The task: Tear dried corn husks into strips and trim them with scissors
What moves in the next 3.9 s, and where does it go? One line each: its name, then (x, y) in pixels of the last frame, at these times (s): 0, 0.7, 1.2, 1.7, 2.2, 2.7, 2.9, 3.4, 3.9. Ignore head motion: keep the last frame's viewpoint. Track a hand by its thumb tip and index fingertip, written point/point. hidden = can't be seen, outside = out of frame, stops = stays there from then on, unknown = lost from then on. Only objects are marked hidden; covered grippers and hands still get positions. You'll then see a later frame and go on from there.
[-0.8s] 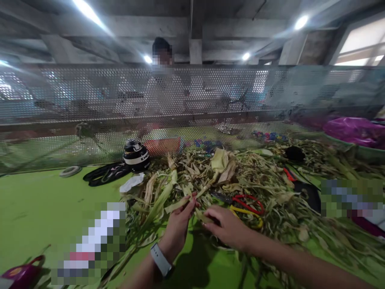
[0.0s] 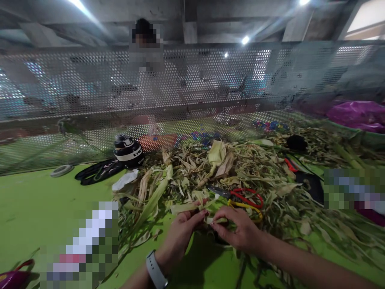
knotted pale corn husk strips: (200, 210) (203, 210) (203, 209) (204, 210) (205, 212) (207, 209) (207, 209) (208, 207) (207, 211)
left hand: (208, 212)/(209, 201) (211, 216)/(212, 206) (208, 213)/(209, 200) (208, 211)/(207, 203) (212, 221)/(211, 208) (214, 220)/(213, 211) (214, 219)/(211, 212) (214, 219)/(214, 218) (215, 223)/(210, 208)
right hand: (215, 226)/(214, 223) (213, 220)/(216, 217) (215, 213)/(214, 208) (216, 212)/(212, 211) (217, 210)/(214, 210) (216, 211)/(215, 211) stops

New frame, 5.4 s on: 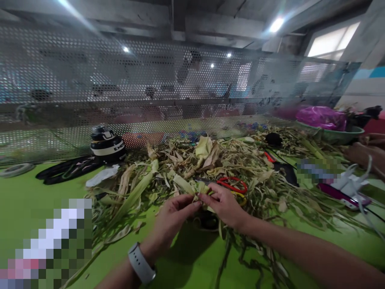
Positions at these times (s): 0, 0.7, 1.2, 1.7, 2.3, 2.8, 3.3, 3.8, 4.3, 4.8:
knotted pale corn husk strips: (196, 192) (193, 192) (199, 196) (200, 199) (199, 198) (197, 200) (195, 195) stops
left hand: (201, 204)/(202, 200) (202, 207)/(202, 205) (195, 204)/(199, 195) (202, 204)/(199, 195) (201, 203)/(199, 198) (200, 203)/(199, 199) (197, 202)/(195, 193) stops
right hand: (199, 198)/(202, 198) (200, 206)/(199, 204) (198, 201)/(204, 202) (200, 199)/(203, 201) (199, 195)/(201, 194) (198, 197)/(202, 197) (197, 200)/(202, 204) (197, 201)/(200, 205) (197, 202)/(199, 203) (199, 199)/(201, 199)

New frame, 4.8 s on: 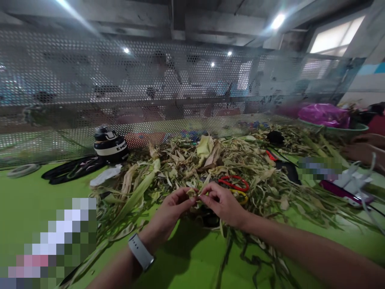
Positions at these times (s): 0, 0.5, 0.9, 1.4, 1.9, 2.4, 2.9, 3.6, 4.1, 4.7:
left hand: (198, 200)/(198, 194) (193, 194)/(190, 189) (201, 202)/(201, 198) (194, 193)/(191, 195) (199, 199)/(192, 202) (201, 203)/(196, 198) (197, 207)/(199, 202) (196, 207)/(204, 193) (199, 207)/(204, 206) (198, 205)/(201, 199)
right hand: (201, 197)/(203, 198) (198, 213)/(202, 215) (205, 194)/(205, 196) (203, 194)/(204, 187) (203, 196)/(206, 194) (199, 203)/(203, 199) (200, 202)/(201, 203) (204, 202)/(205, 198) (205, 199)/(203, 196) (205, 204)/(202, 188)

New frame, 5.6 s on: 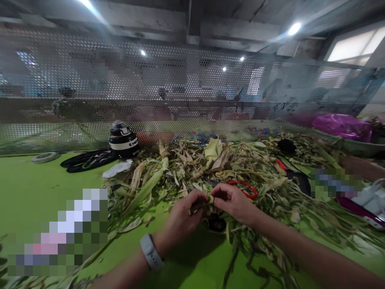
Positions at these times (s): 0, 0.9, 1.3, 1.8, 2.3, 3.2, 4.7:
knotted pale corn husk strips: (210, 200) (213, 210) (215, 215) (215, 220) (214, 224) (210, 203) (203, 194)
left hand: (204, 208)/(209, 205) (206, 219)/(211, 210) (209, 224)/(215, 221) (210, 227)/(219, 226) (218, 235)/(215, 236) (217, 213)/(218, 207) (207, 195)/(211, 193)
right hand: (212, 202)/(210, 199) (214, 206)/(215, 208) (216, 205)/(215, 208) (221, 217)/(220, 222) (212, 206)/(210, 207) (219, 199)/(213, 196) (215, 191)/(220, 207)

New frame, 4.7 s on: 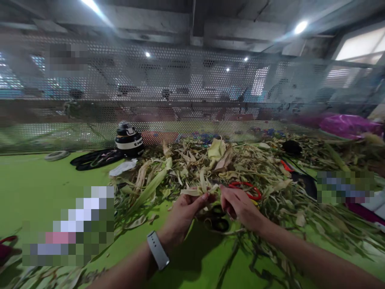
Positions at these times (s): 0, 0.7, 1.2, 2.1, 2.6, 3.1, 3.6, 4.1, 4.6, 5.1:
knotted pale corn husk strips: (206, 193) (201, 195) (207, 205) (216, 207) (218, 203) (214, 203) (205, 194) (211, 196) stops
left hand: (211, 195)/(214, 193) (202, 187)/(204, 190) (213, 197)/(208, 200) (222, 211)/(220, 220) (220, 209)/(218, 219) (215, 203)/(216, 209) (208, 194)/(209, 194) (213, 199)/(214, 197) (212, 197)/(213, 198) (210, 194)/(213, 194)
right hand: (219, 191)/(223, 207) (207, 214)/(215, 225) (215, 194)/(214, 208) (216, 191)/(217, 199) (217, 190)/(218, 197) (220, 184)/(223, 196) (209, 207)/(216, 218) (219, 191)/(222, 212) (216, 205)/(208, 198) (211, 200)/(208, 201)

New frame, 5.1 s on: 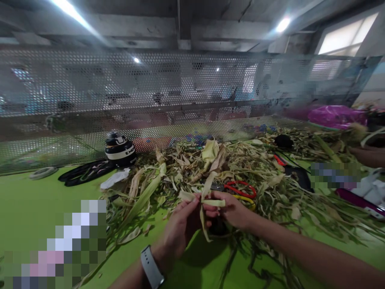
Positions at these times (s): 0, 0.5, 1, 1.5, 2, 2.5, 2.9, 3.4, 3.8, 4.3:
knotted pale corn husk strips: (203, 201) (201, 202) (196, 195) (197, 202) (210, 208) (200, 199) (195, 198) (192, 197) (192, 198) (204, 202)
left hand: (203, 198)/(207, 197) (204, 200)/(203, 202) (196, 194)/(197, 191) (198, 195)/(197, 193) (217, 210)/(215, 225) (199, 197)/(205, 199) (195, 193)/(198, 195) (195, 193)/(195, 192) (198, 195)/(196, 190) (205, 212)/(210, 200)
right hand: (205, 203)/(203, 204) (211, 193)/(219, 205) (202, 206)/(208, 225) (201, 226)/(212, 232) (212, 191)/(219, 203) (220, 180)/(222, 192) (207, 201)/(215, 209) (201, 222)/(205, 219) (208, 211)/(204, 211) (210, 199)/(212, 202)

